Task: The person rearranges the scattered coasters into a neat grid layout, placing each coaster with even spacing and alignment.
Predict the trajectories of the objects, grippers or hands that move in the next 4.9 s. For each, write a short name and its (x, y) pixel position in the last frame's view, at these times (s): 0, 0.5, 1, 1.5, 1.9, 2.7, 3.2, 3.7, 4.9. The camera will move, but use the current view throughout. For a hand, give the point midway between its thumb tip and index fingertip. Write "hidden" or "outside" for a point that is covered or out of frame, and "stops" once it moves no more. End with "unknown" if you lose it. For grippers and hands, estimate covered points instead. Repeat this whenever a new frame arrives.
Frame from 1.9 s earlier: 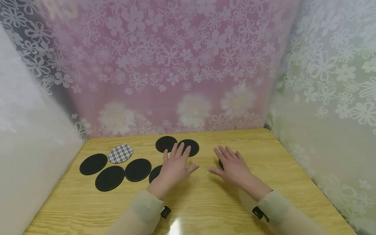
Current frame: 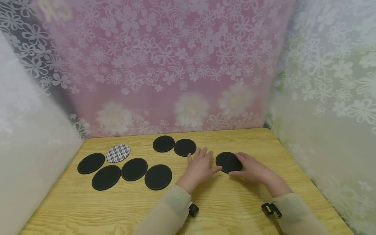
round black coaster: (229, 163) (229, 163) (229, 162) (229, 163) (228, 163) (227, 162) (220, 160) (214, 159) (219, 162)
left hand: (221, 159) (226, 162) (227, 164) (226, 166) (224, 166) (222, 165) (216, 161) (211, 161) (215, 164)
right hand: (236, 163) (237, 166) (238, 164) (241, 167) (241, 167) (237, 165) (230, 163) (225, 162) (231, 164)

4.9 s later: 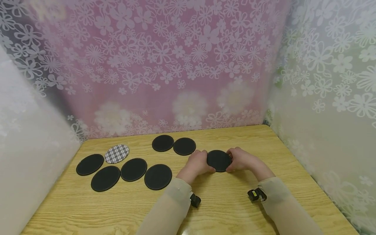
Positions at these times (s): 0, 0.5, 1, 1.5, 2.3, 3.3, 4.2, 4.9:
left hand: (215, 162) (214, 161) (206, 153) (187, 145) (182, 149) (182, 149) (183, 151) (187, 146)
right hand: (230, 163) (231, 162) (228, 150) (214, 143) (200, 146) (196, 149) (197, 149) (200, 146)

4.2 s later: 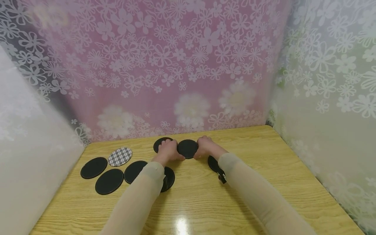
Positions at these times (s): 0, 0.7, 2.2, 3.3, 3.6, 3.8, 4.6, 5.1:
round black coaster: (187, 149) (192, 145) (212, 141) (214, 143) stops
left hand: (185, 152) (189, 148) (208, 144) (211, 146) (211, 146) (211, 146) (211, 145) (201, 147)
right hand: (199, 150) (202, 147) (223, 142) (226, 143) (226, 144) (226, 144) (227, 143) (223, 143)

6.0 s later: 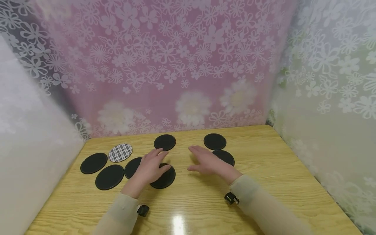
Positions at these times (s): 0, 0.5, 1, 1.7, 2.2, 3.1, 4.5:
round black coaster: (162, 176) (162, 176) (162, 176) (162, 176) (163, 176) (164, 175) (178, 163)
left hand: (173, 159) (166, 168) (163, 173) (160, 178) (159, 177) (161, 177) (175, 164)
right hand: (192, 157) (181, 166) (177, 171) (177, 175) (177, 176) (178, 176) (190, 163)

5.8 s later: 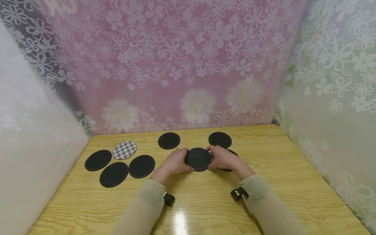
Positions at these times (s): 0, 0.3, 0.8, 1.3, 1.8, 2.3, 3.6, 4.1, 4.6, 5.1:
left hand: (196, 160) (196, 160) (197, 161) (197, 161) (198, 162) (198, 161) (197, 155) (184, 143) (175, 138) (172, 140)
right hand: (210, 159) (211, 160) (212, 160) (213, 160) (213, 161) (213, 160) (212, 154) (206, 141) (197, 136) (187, 138)

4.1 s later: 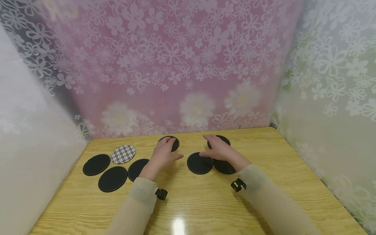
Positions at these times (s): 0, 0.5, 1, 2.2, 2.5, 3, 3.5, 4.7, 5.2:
round black coaster: (169, 144) (169, 144) (169, 144) (169, 144) (169, 144) (170, 144) (170, 143) (190, 138) (194, 140)
left hand: (183, 146) (174, 141) (171, 143) (168, 148) (168, 149) (169, 149) (169, 147) (187, 141) (192, 144)
right hand: (205, 144) (196, 139) (187, 140) (180, 147) (181, 146) (182, 146) (182, 145) (201, 139) (205, 141)

